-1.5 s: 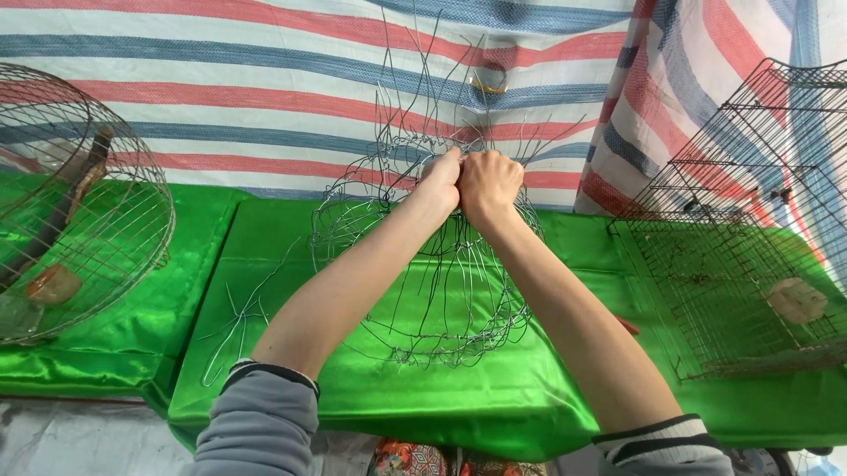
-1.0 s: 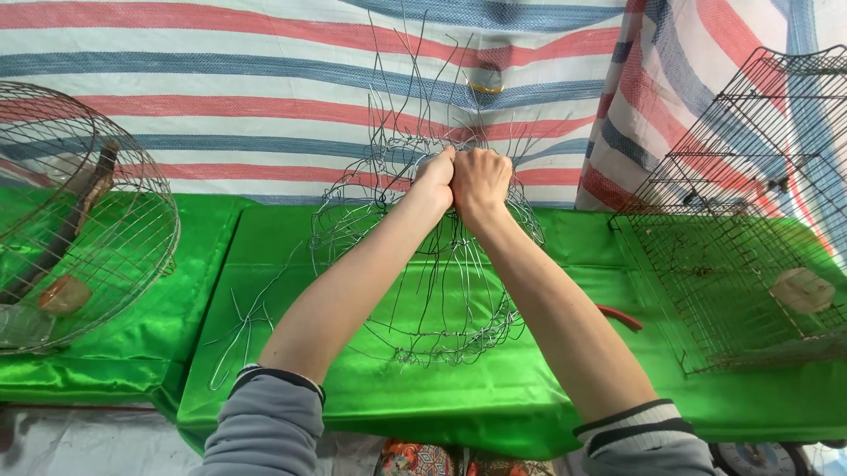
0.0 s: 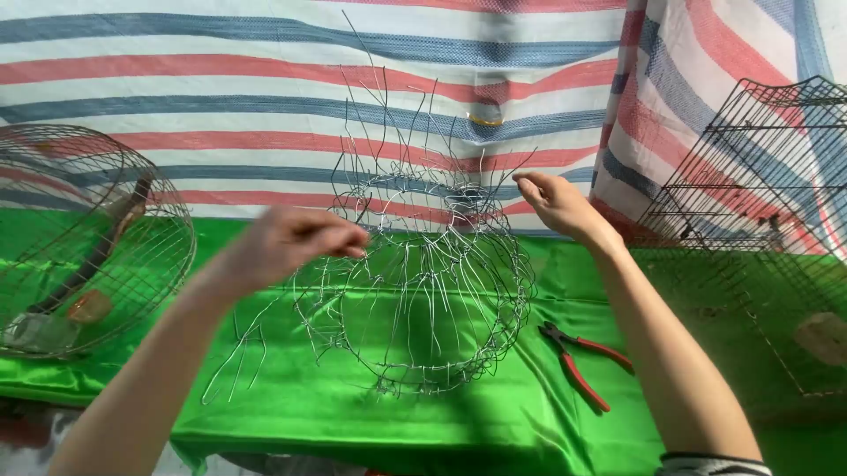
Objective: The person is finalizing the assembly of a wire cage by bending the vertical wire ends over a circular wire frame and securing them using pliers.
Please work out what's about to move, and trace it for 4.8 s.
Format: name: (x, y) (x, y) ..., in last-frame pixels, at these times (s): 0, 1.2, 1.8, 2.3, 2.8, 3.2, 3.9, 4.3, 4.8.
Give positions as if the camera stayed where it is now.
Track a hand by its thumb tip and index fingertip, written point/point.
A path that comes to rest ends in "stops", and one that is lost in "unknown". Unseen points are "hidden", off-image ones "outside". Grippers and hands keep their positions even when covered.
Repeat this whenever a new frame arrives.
unfinished silver wire cage: (417, 275) (385, 273) (384, 276) (393, 278) stops
left hand: (343, 229)/(362, 230) (364, 189)/(374, 174) (346, 199)/(381, 182) (353, 196)/(381, 178) (344, 203)/(372, 194) (340, 175)/(341, 165) (354, 181)/(353, 170) stops
right hand: (519, 182)/(512, 177) (409, 186)/(401, 179) (416, 186)/(404, 185) (404, 197)/(402, 186) (405, 189)/(411, 193) (399, 196)/(404, 186) stops

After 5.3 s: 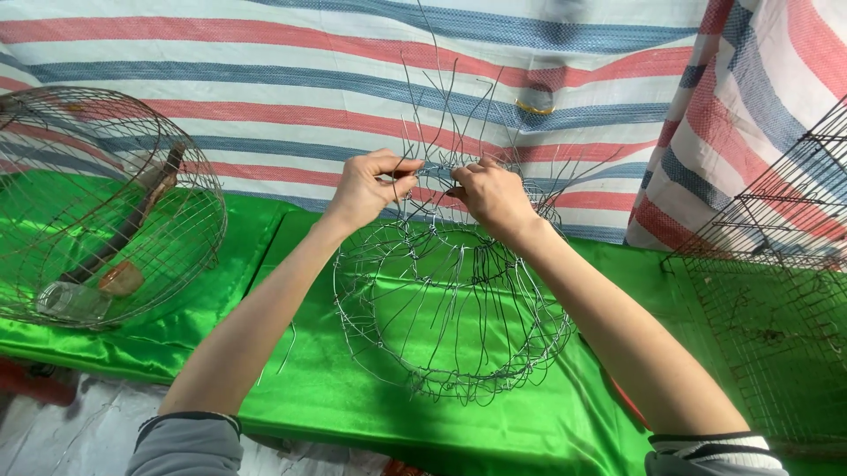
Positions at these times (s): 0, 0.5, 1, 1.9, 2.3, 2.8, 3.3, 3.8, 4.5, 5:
left hand: (415, 181)/(421, 165) (419, 189)/(438, 189) (420, 195)/(437, 200) (413, 195)/(431, 206) (418, 200)/(425, 198) (425, 191)/(438, 190) (427, 190)/(437, 199) (436, 200)/(442, 201) (440, 200)/(436, 204) (429, 196)/(430, 197)
right hand: (449, 189)/(453, 178) (454, 188)/(456, 177) (477, 198)/(464, 183) (458, 206)/(457, 205) (454, 212)/(455, 210) (454, 216)/(457, 213) (453, 214)/(458, 214) (449, 217)/(453, 215) (445, 220)/(456, 213) (453, 202)/(450, 178)

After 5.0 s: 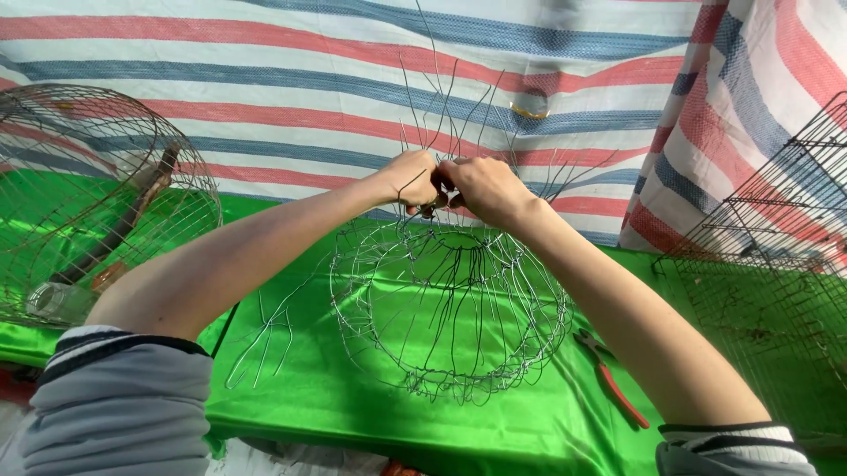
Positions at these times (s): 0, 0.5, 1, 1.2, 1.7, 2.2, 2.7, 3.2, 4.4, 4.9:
left hand: (430, 198)/(430, 200) (438, 209)/(430, 209) (436, 205)/(424, 212) (422, 187)/(426, 202) (410, 193)/(405, 183) (419, 194)/(417, 170) (418, 195)/(420, 172) (416, 194)/(420, 170) (391, 210)/(387, 190) (399, 161)/(403, 149)
right hand: (454, 204)/(451, 180) (448, 211)/(450, 185) (443, 197)/(453, 182) (441, 192)/(453, 184) (438, 196)/(443, 195) (436, 200)/(443, 192) (432, 193)/(442, 191) (426, 190)/(436, 190) (541, 252)/(560, 215) (536, 239)/(546, 218)

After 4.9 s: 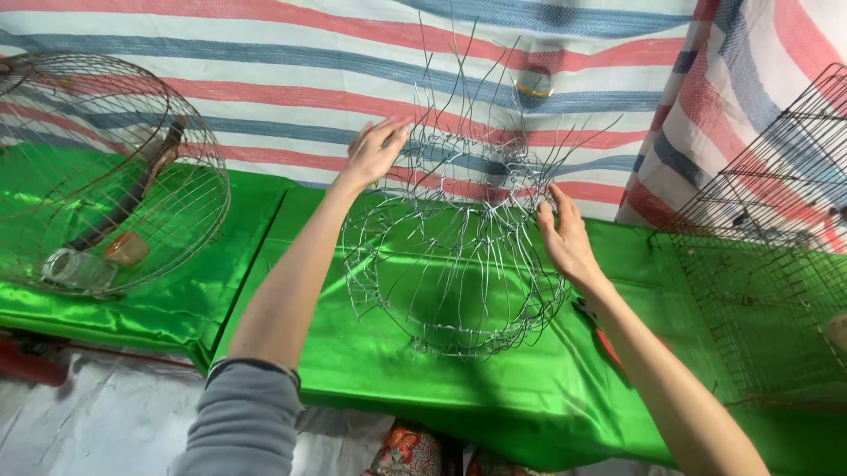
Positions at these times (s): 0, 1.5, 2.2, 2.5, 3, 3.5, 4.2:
left hand: (405, 130)/(409, 120) (410, 142)/(427, 130) (408, 146)/(426, 139) (409, 145)/(428, 140) (409, 141)/(430, 127) (392, 158)/(394, 138) (437, 201)/(412, 151)
right hand: (537, 203)/(546, 185) (455, 165)/(425, 153) (452, 164)/(428, 158) (452, 166)/(428, 158) (473, 176)/(447, 148) (504, 233)/(496, 202) (487, 228)/(493, 218)

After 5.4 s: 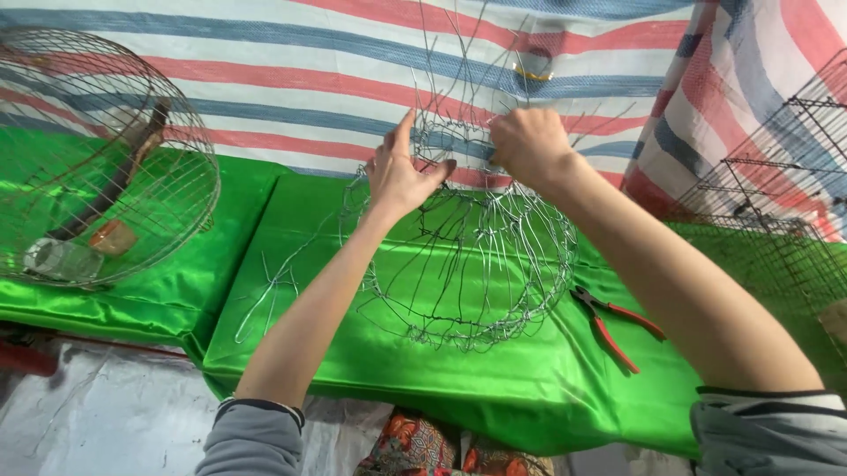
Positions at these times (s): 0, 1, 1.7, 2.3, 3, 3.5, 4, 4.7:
left hand: (452, 162)/(412, 111) (449, 164)/(412, 113) (381, 176)/(344, 138) (330, 207)/(328, 211) (337, 209)/(342, 214) (327, 187)/(322, 185) (490, 150)/(483, 149) (503, 191)/(493, 153)
right hand: (499, 158)/(510, 149) (506, 143)/(506, 137) (580, 181)/(569, 160) (592, 215)/(584, 217) (578, 220)/(581, 227) (589, 219)/(592, 220) (594, 263)/(590, 248) (562, 287)/(563, 271)

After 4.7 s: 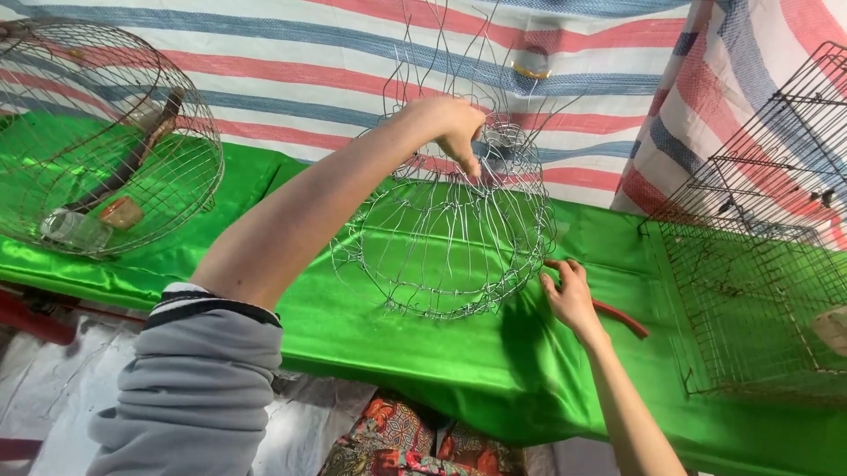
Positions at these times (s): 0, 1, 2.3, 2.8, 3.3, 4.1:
unfinished silver wire cage: (443, 212) (440, 206) hidden hidden (400, 109) (400, 98)
left hand: (474, 175)/(470, 139) (469, 179)/(456, 153) unknown
right hand: (540, 277)/(544, 262) (534, 288)/(538, 275) (516, 310)/(516, 294) (515, 321)/(513, 294) (511, 328)/(513, 292) (605, 155)/(578, 148)

